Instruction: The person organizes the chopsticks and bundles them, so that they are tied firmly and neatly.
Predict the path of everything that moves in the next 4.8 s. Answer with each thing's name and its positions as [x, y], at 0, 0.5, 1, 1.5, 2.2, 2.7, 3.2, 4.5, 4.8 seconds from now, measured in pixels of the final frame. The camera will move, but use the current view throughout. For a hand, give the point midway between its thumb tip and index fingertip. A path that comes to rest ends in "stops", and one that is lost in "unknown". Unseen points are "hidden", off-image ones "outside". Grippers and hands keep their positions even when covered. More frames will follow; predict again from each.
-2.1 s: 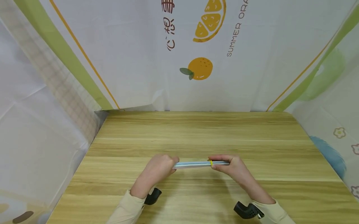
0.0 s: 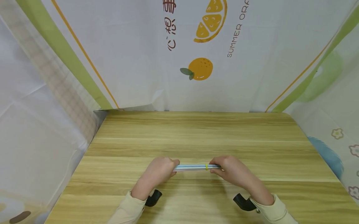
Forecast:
right hand: [207, 170] [202, 170] [200, 171] [195, 173] [206, 169] [195, 169] [194, 169] [193, 166] [192, 166]

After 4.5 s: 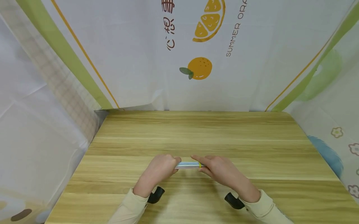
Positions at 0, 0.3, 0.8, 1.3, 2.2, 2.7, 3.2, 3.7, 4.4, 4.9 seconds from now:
bundle of pastel chopsticks: [196, 165] [196, 165] [196, 166] [196, 165] [196, 166] [195, 166] [196, 169] [196, 171] stops
yellow rubber band: [200, 165] [200, 165] [199, 166] [199, 164] [197, 166] [196, 166] [198, 169] [199, 171] stops
left hand: [174, 168] [174, 168] [173, 168] [174, 169] [173, 169] [175, 171] [179, 174] stops
right hand: [193, 165] [191, 165] [195, 167] [192, 167] [196, 170] [195, 170] [197, 172] [198, 174] stops

